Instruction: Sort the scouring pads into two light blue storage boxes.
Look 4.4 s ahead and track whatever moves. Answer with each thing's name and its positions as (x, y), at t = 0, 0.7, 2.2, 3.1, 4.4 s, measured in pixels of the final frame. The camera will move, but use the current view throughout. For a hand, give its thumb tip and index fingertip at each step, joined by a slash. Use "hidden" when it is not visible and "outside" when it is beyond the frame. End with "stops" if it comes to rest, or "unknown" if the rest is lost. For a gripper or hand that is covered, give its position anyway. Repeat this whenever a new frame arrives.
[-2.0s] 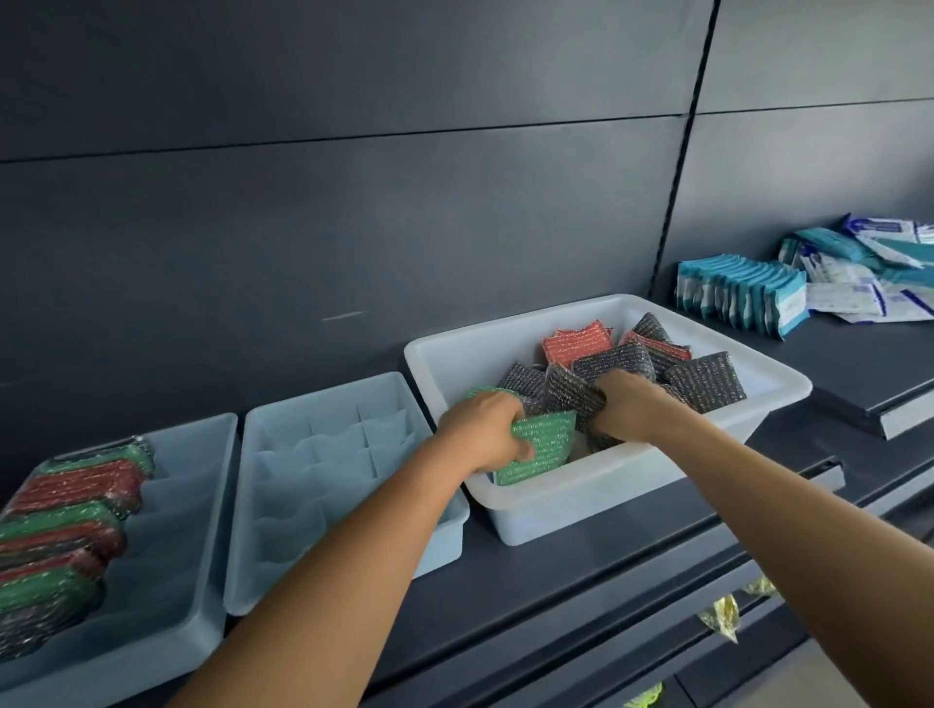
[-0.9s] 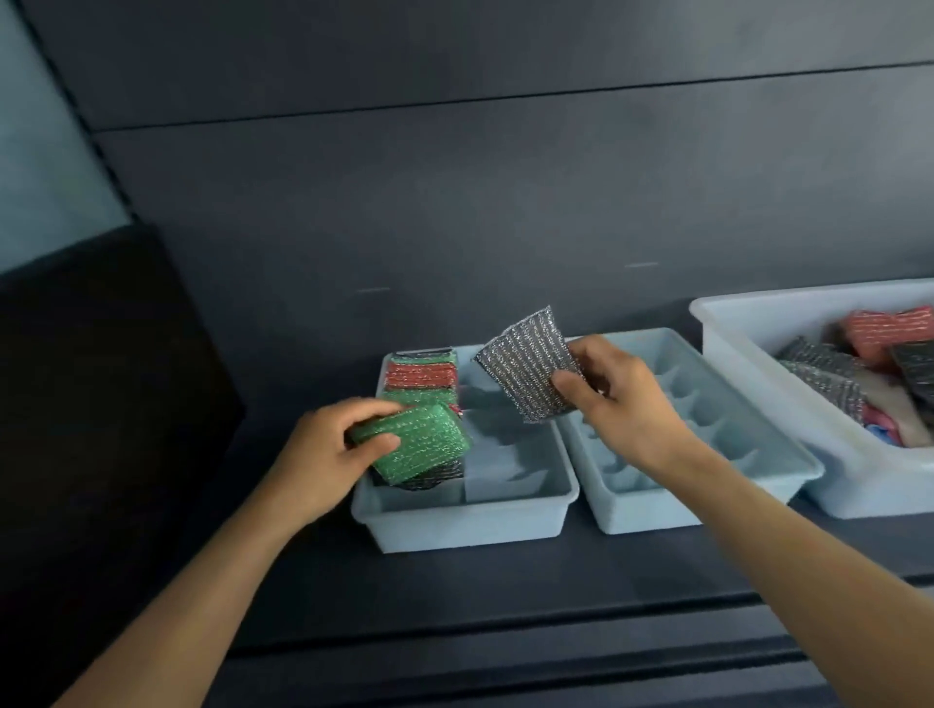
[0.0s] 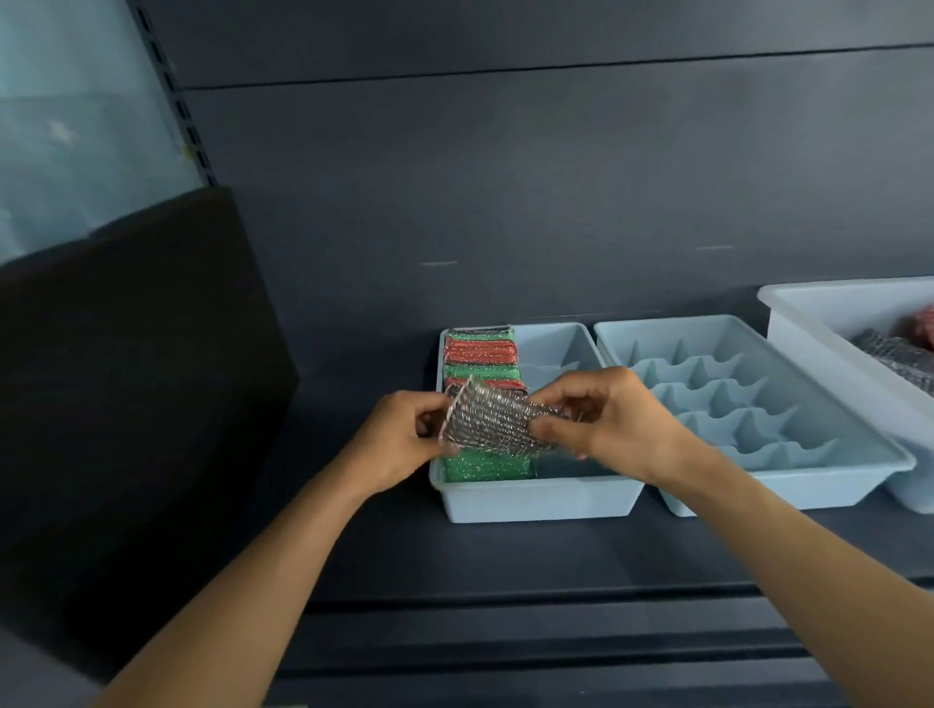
dark gray scouring pad: (496, 418) (473, 464) hidden hidden (472, 458)
silver-gray scouring pad: hidden hidden (909, 401) (725, 313) (413, 348)
dark gray scouring pad: hidden hidden outside (827, 290) (467, 473)
left hand: (462, 451)/(476, 426) (457, 425)/(477, 420) outside/(873, 334) (740, 315)/(735, 302) (417, 347)/(414, 332)
right hand: (528, 425)/(527, 412) (504, 462)/(510, 463) outside (846, 298)/(859, 307) (496, 463)/(482, 462)

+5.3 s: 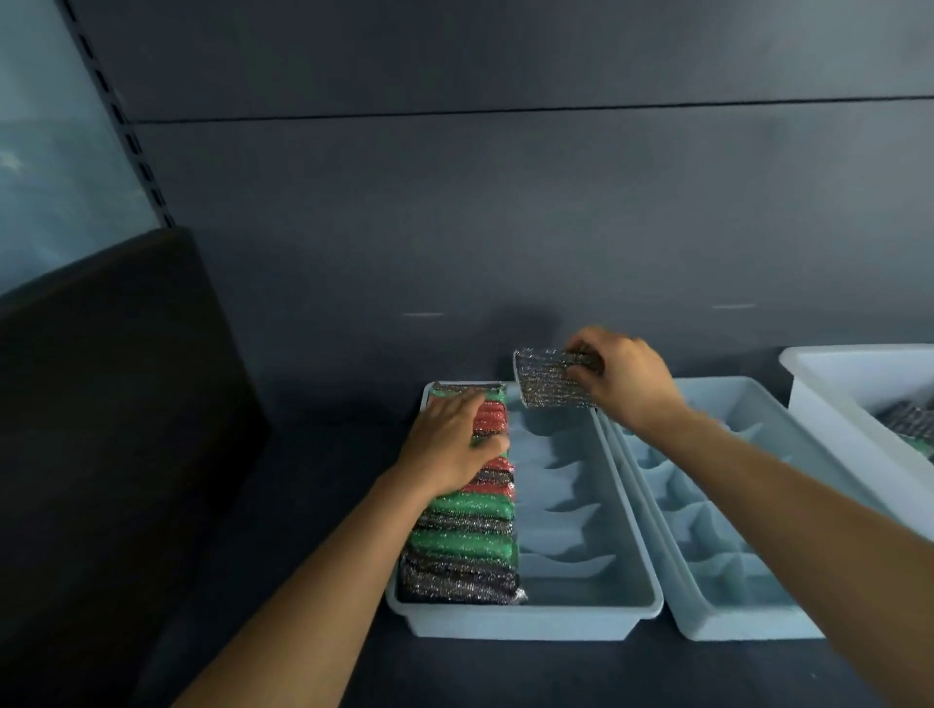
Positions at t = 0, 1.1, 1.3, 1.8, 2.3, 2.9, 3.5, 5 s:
silver-gray scouring pad: (555, 378) (536, 408) (536, 408) (536, 408) (536, 408) (536, 408) (536, 408) hidden
silver-gray scouring pad: outside outside outside outside outside (725, 349) (471, 352) (529, 411)
red scouring pad: outside outside outside outside outside (859, 327) (535, 388) (546, 397)
left hand: (509, 435)/(485, 387) (732, 441)/(720, 397) (914, 449)/(908, 416) outside outside (731, 328)/(735, 332) (464, 339)/(459, 323) (499, 395)/(515, 379)
right hand: (573, 368)/(571, 352) (748, 436)/(735, 412) (926, 438)/(908, 418) outside outside (878, 328)/(896, 330) (554, 382)/(551, 376) (545, 403)/(547, 391)

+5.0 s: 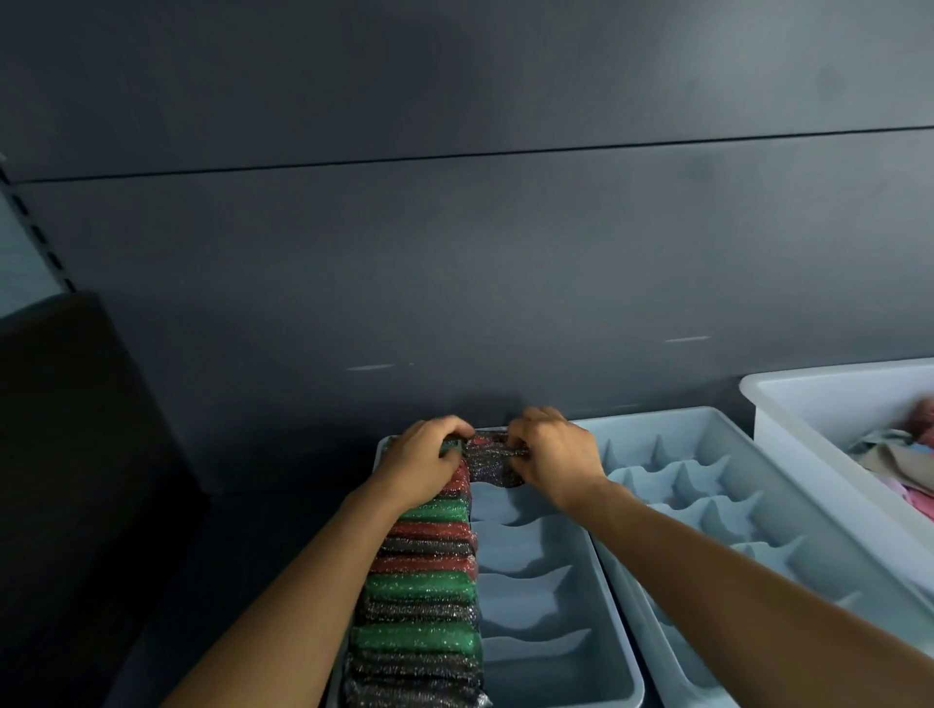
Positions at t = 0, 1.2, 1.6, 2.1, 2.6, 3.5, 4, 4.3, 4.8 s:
silver-gray scouring pad: (492, 463) (515, 464) (515, 464) (515, 464) (515, 464) (515, 464) hidden hidden hidden
green scouring pad: (892, 484) (892, 484) (893, 491) (903, 378) (506, 403) (459, 449) (512, 478) (510, 498) (509, 495)
red scouring pad: hidden outside outside (931, 368) (600, 410) (507, 478) stops
left hand: (459, 448)/(475, 428) (885, 446)/(906, 443) (840, 463)/(869, 464) (834, 373)/(819, 355) (484, 393)/(468, 377) (453, 439)/(442, 422) (492, 509)/(472, 427) (492, 507)/(474, 430) (614, 461)/(607, 413)
right hand: (508, 452)/(509, 440) outside outside outside/(930, 327) (604, 395)/(608, 376) (507, 394)/(507, 346) (525, 463)/(514, 441) (530, 485)/(522, 466) (675, 457)/(667, 435)

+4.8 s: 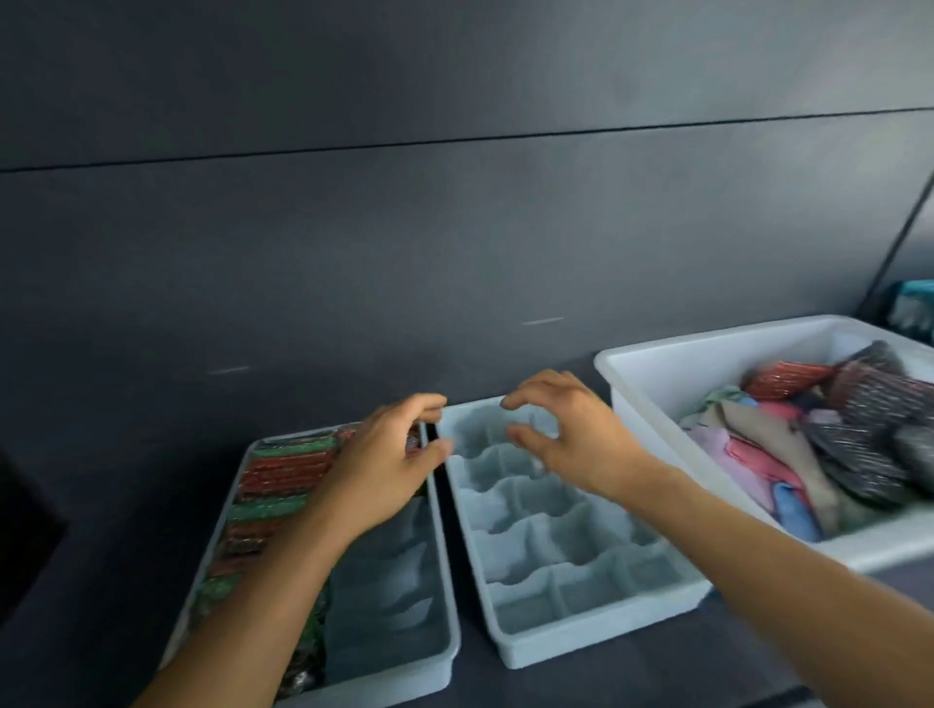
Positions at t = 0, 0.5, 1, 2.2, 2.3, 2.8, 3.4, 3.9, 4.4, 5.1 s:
silver-gray scouring pad: hidden hidden (853, 455) (319, 414) (287, 429) (241, 463) (367, 500) (369, 519) (382, 513) (382, 513)
dark gray scouring pad: hidden hidden (898, 441) (416, 425) (387, 439) (372, 487) (370, 486) (369, 484) (369, 484) hidden
green scouring pad: hidden hidden hidden (786, 471) (786, 471) (786, 471) (786, 471) (786, 471) (786, 471) (762, 496)
dark gray scouring pad: hidden hidden hidden hidden hidden hidden hidden hidden outside (903, 411)
left hand: (451, 439)/(449, 395) (770, 417)/(764, 392) (880, 465)/(843, 418) (337, 415)/(323, 399) (301, 422)/(272, 403) (246, 473)/(243, 463) (336, 520)/(332, 463) (341, 520)/(336, 468) (644, 438)/(643, 401) (827, 478)/(807, 432)
right hand: (509, 430)/(505, 410) (843, 421)/(842, 427) (909, 456)/(910, 436) (435, 425)/(444, 406) (407, 447)/(411, 426) (411, 470)/(381, 459) (383, 482)/(373, 461) (393, 502)/(390, 476) (670, 419)/(669, 416) (903, 405)/(910, 355)

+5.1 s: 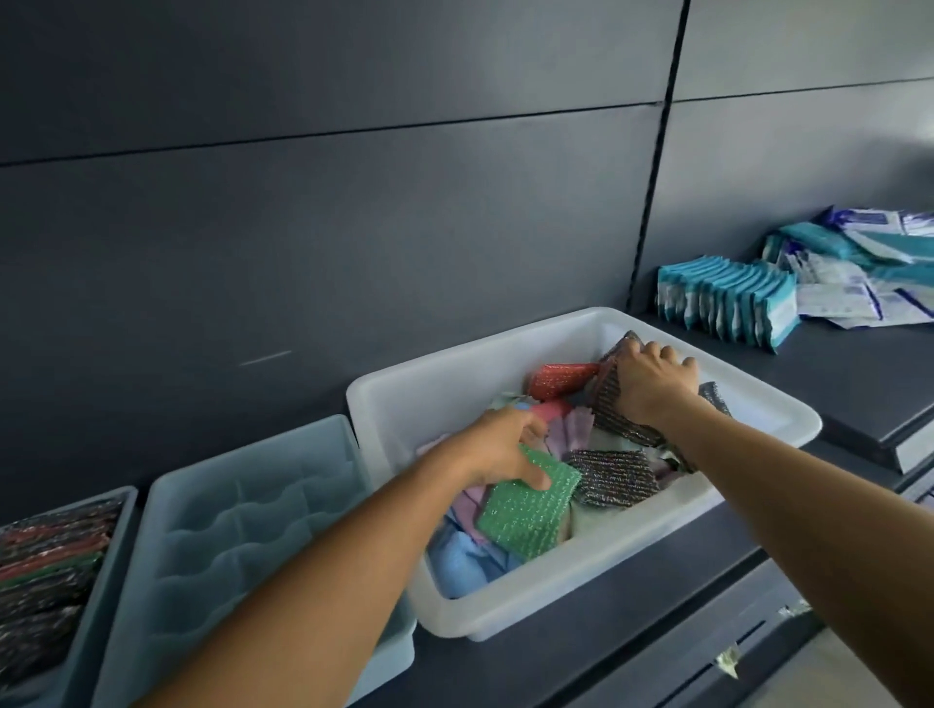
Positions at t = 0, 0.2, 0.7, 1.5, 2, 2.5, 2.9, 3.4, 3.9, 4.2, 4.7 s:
green scouring pad: (527, 504) (518, 503) (388, 424) outside outside outside outside outside stops
dark gray scouring pad: (623, 404) (619, 405) (459, 374) outside outside outside hidden hidden hidden hidden hidden
red scouring pad: hidden hidden (637, 401) (637, 401) (637, 401) (637, 401) (637, 401) (637, 401) (637, 401) (620, 395) (607, 383)
left hand: (548, 489)/(545, 438) (539, 482)/(532, 441) (358, 421)/(339, 412) outside outside outside outside outside (475, 435)/(483, 416) (557, 391)/(548, 363) (546, 375)/(551, 372)
right hand: (631, 395)/(638, 344) (638, 396)/(633, 370) (475, 365)/(505, 367) outside outside outside outside (22, 614)/(30, 593) (532, 419)/(528, 415) (626, 389)/(637, 347) (617, 382)/(619, 378)

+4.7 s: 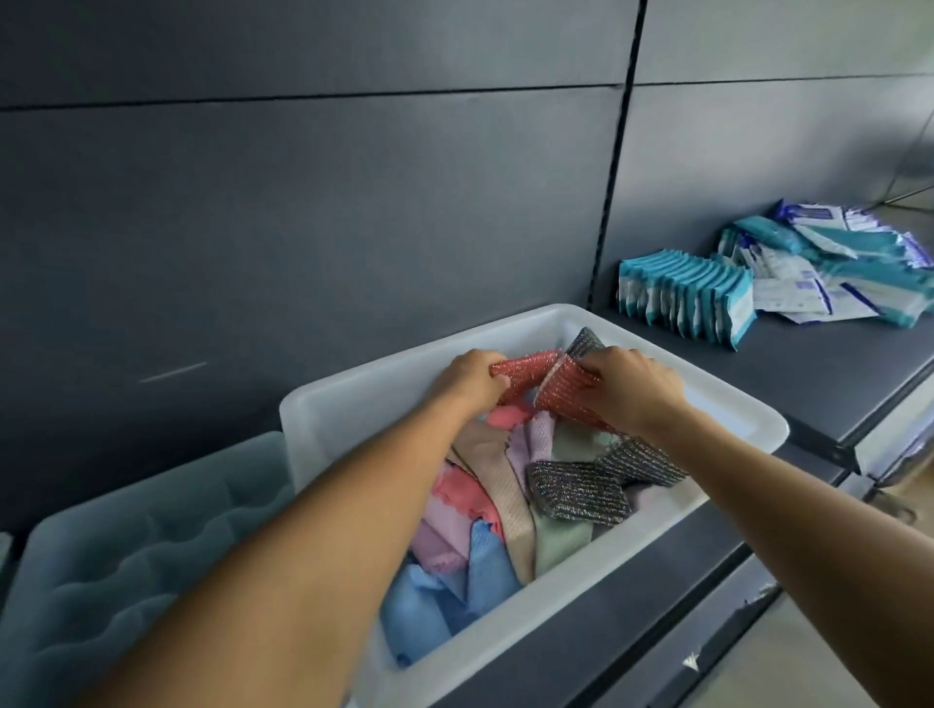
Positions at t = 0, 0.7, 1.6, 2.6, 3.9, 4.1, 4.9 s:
red scouring pad: (522, 374) outside outside outside hidden hidden outside
red scouring pad: (571, 390) (166, 491) outside outside stops
silver-gray scouring pad: (578, 492) (578, 492) (578, 492) (578, 492) (578, 492) (578, 492) (351, 485)
dark gray scouring pad: hidden (576, 406) (576, 406) (576, 406) (576, 406) (590, 389) (453, 412)
left hand: (506, 379)/(511, 376) (53, 506)/(59, 484) outside outside (515, 454)/(525, 434) (572, 450)/(565, 431) (374, 483)/(343, 484)
right hand: (580, 387)/(582, 382) (230, 480)/(240, 467) outside outside (559, 418)/(559, 403) (598, 399)/(602, 350) (466, 409)/(483, 416)

